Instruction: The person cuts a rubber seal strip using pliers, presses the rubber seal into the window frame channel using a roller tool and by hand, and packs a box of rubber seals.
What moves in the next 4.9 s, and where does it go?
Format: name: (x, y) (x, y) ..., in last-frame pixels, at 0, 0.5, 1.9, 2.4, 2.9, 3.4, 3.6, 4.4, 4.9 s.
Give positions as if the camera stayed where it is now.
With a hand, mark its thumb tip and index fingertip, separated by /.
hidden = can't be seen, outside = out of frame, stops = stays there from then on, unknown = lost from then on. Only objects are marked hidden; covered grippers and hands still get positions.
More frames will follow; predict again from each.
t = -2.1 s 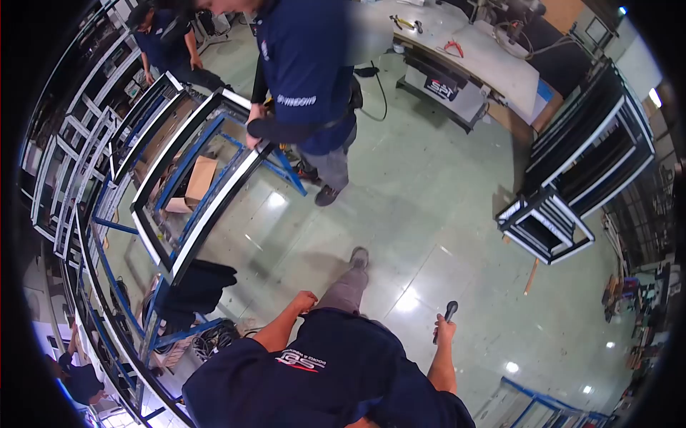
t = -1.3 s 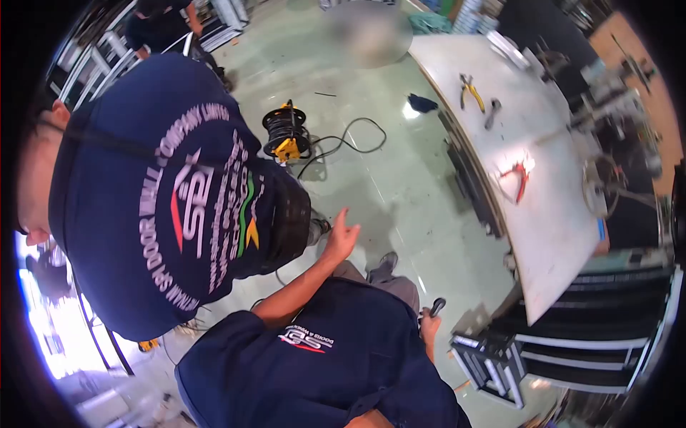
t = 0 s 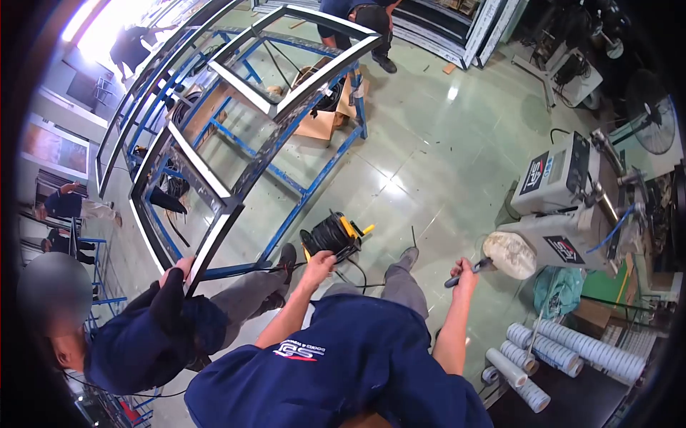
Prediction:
black roller tool: (467, 273) (483, 145) (448, 43) (377, 53) (348, 73) (349, 76) (350, 69) (359, 69) (365, 74)
left hand: (335, 258)/(334, 253) (403, 164)/(396, 166) (440, 57)/(441, 64) (419, 62)/(420, 65) (348, 71)/(333, 75) (333, 71)/(329, 77) (328, 82)/(328, 86) (333, 88)/(325, 89) (337, 94)/(330, 93)
right hand: (464, 259)/(461, 258) (475, 136)/(471, 139) (446, 47)/(449, 49) (378, 55)/(378, 57) (349, 75)/(341, 70) (350, 77)/(344, 75) (353, 73)/(350, 74) (359, 72)/(355, 73) (364, 77)/(363, 78)

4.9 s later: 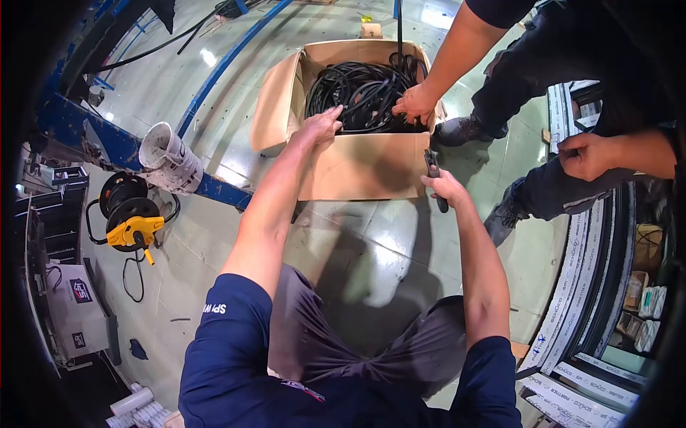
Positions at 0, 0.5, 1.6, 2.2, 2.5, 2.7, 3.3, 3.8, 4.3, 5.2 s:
black roller tool: (436, 179) (443, 178) (449, 146) (454, 169) (438, 177) (439, 171) (439, 174) (453, 142) (392, 132) (413, 140)
brown cardboard box: (354, 120) (359, 127) (357, 135) (359, 134) (359, 132) (357, 137) (369, 133) (369, 128) (364, 120) (360, 122)
coiled bundle of black rubber seal: (360, 98) (360, 98) (360, 98) (360, 98) (365, 106) (367, 107) (389, 104) (393, 106) (372, 120) (350, 144)
left hand: (341, 126)/(342, 109) (347, 129)/(343, 114) (336, 106)/(327, 104) (324, 154)/(311, 158) (270, 130)/(279, 140) (266, 129)/(275, 135) (332, 142)/(326, 128) (336, 162)/(312, 133) (335, 165)/(315, 132) (384, 179)/(366, 180)
right hand: (421, 178)/(424, 175) (424, 180)/(427, 191) (444, 124)/(427, 125) (440, 157)/(439, 165) (423, 168)/(422, 172) (424, 171)/(427, 181) (421, 169)/(427, 179) (449, 126)/(447, 132) (403, 132)/(402, 123) (419, 150)/(420, 148)

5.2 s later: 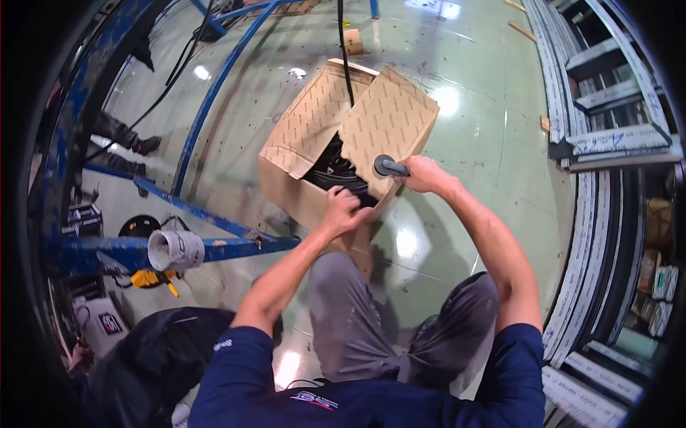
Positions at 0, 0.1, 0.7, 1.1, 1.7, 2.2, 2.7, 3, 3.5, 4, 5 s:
black roller tool: (394, 168) (401, 164) (467, 149) (419, 172) (436, 157) (389, 207) (373, 251) (408, 190) (424, 181) (398, 124) (415, 113)
brown cardboard box: (345, 148) (343, 151) (372, 145) (389, 138) (392, 132) (377, 155) (385, 148) (400, 132) (404, 146) (400, 142) (338, 137)
coiled bundle of black rubber seal: (338, 173) (326, 176) (327, 182) (360, 166) hidden hidden hidden hidden hidden (377, 121) (326, 102)
left hand: (369, 212)/(353, 213) (352, 207)/(340, 216) (404, 201)/(401, 166) (386, 150)/(385, 145) (345, 166)/(348, 171) (333, 179)/(328, 193) (403, 150)/(393, 119) (400, 161)/(401, 133) (423, 213)/(430, 195) (423, 231)/(413, 213) (312, 214)/(312, 207)
right hand: (401, 178)/(403, 174) (407, 175)/(409, 172) (463, 132)/(456, 136) (426, 171)/(411, 155) (445, 170)/(430, 167) (401, 220)/(401, 224) (383, 254)/(372, 253) (405, 194)/(398, 191) (421, 185)/(418, 188) (390, 124)/(384, 128) (401, 106)/(401, 113)

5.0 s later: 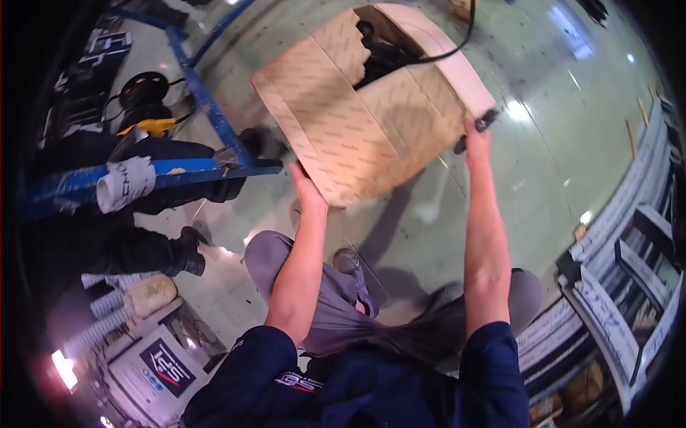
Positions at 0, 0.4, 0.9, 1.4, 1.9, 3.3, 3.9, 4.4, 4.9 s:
black roller tool: (477, 129) (472, 115) (472, 26) (468, 21) (465, 14) (460, 71) (543, 211) (580, 387) hidden
brown cardboard box: (370, 105) (374, 96) (362, 106) (367, 97) (364, 86) (351, 85) (360, 76) stops
coiled bundle of black rubber seal: (384, 56) (384, 46) hidden hidden hidden (340, 64) hidden hidden hidden
left hand: (301, 162)/(307, 152) (318, 165)/(328, 156) (281, 160)/(294, 155) (278, 149)/(292, 144) (269, 144)/(282, 136) (292, 148)/(304, 135) (375, 323)/(369, 300) outside/(568, 416) unknown
right hand: (467, 112)/(463, 116) (459, 103)/(464, 109) (449, 37)/(469, 47) (449, 17)/(463, 31) (440, 4)/(458, 30) (445, 66)/(453, 71) (539, 192)/(530, 198) (569, 392)/(567, 397) unknown

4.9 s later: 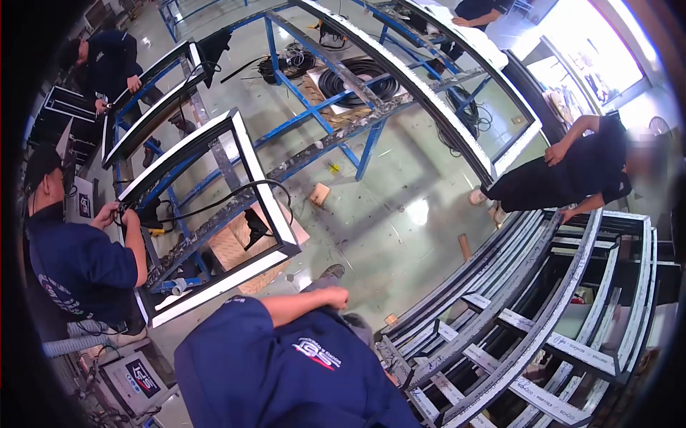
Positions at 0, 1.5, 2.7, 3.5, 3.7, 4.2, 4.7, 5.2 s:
black roller tool: hidden (552, 170) (532, 117) (547, 156) (545, 143) (544, 118) (542, 96) (539, 98)
left hand: (343, 308)/(344, 305) (481, 142)/(474, 125) (490, 138)/(486, 132) (522, 99)/(514, 91) stops
right hand: (381, 369)/(378, 371) (549, 167)/(545, 168) (528, 114)/(527, 119) (544, 157)/(545, 159) (545, 145)/(546, 148) (551, 134)/(550, 136) (540, 97)/(540, 100) (541, 102)/(543, 105)

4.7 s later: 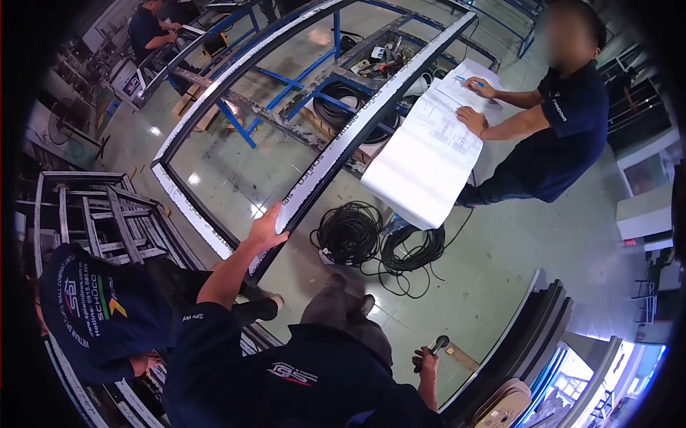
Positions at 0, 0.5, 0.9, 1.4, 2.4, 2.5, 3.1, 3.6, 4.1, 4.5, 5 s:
black roller tool: (432, 352) (414, 341) (452, 353) (531, 345) hidden hidden (590, 154) (560, 78) (524, 23) (500, 13) outside
long thin black rubber seal strip: (463, 225) (463, 225) (463, 225) (463, 225) (463, 225) (463, 225) (463, 225) (463, 225) (463, 225) (484, 28) (489, 27)
left hand: (286, 234)/(278, 201) (286, 234)/(277, 208) (301, 238)/(290, 213) (454, 346)/(445, 348) (542, 202)/(535, 202) (540, 201)/(533, 202) (548, 174)/(546, 179) (519, 55)/(516, 58) (497, 26)/(491, 28) (480, 18)/(478, 19) (480, 18)/(479, 20)
right hand: (424, 347)/(421, 349) (404, 345)/(401, 351) (445, 355)/(439, 362) (527, 347)/(519, 352) (581, 239)/(578, 244) (585, 228)/(582, 233) (587, 155)/(586, 159) (562, 102)/(564, 106) (522, 24)/(524, 27) (498, 14)/(502, 16) outside

